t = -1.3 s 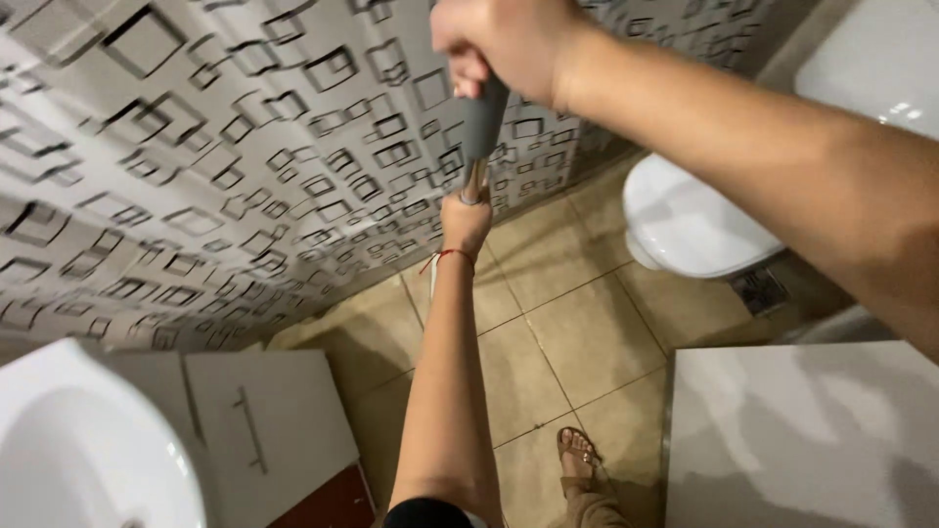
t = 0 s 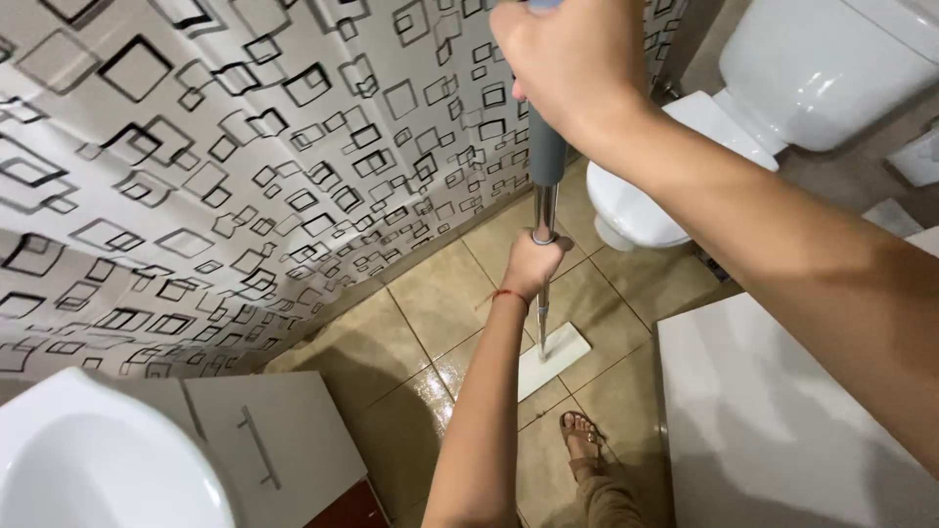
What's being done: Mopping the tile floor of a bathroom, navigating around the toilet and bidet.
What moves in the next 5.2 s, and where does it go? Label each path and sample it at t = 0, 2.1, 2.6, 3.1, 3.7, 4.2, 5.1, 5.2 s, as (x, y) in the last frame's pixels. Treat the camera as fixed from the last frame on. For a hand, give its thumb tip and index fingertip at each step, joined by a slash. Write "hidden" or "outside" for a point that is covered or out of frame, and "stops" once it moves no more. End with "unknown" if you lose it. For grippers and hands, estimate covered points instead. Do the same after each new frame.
flat mop with gray grip and metal pole: (544, 224) (665, 104) (690, 214) (632, 422) (555, 513) outside outside outside
left hand: (568, 241)/(556, 255) (674, 104)/(663, 113) (713, 223)/(694, 244) (647, 388)/(633, 399) (582, 419)/(569, 420) (569, 446)/(560, 462) outside outside

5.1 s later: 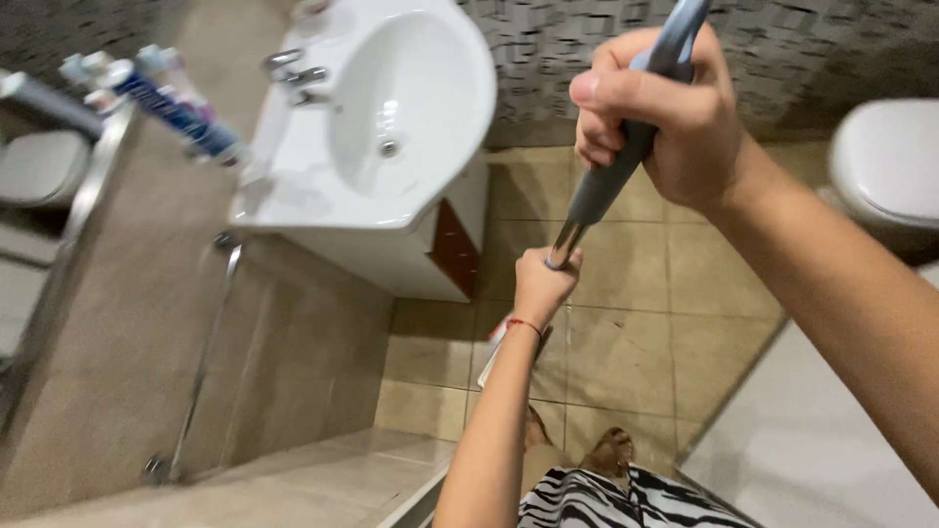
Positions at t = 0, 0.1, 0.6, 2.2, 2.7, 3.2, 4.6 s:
flat mop with gray grip and metal pole: (562, 251) (518, 265) (373, 274) (379, 256) (363, 236) (358, 218) (210, 341)
left hand: (580, 256)/(563, 275) (535, 263)/(528, 278) (399, 271)/(398, 282) (424, 242)/(420, 265) (381, 226)/(380, 239) (385, 213)/(386, 234) (354, 359)/(349, 358)
right hand: (590, 93)/(618, 127) (518, 124)/(537, 151) (312, 227)/(339, 240) (254, 141)/(294, 157) unknown

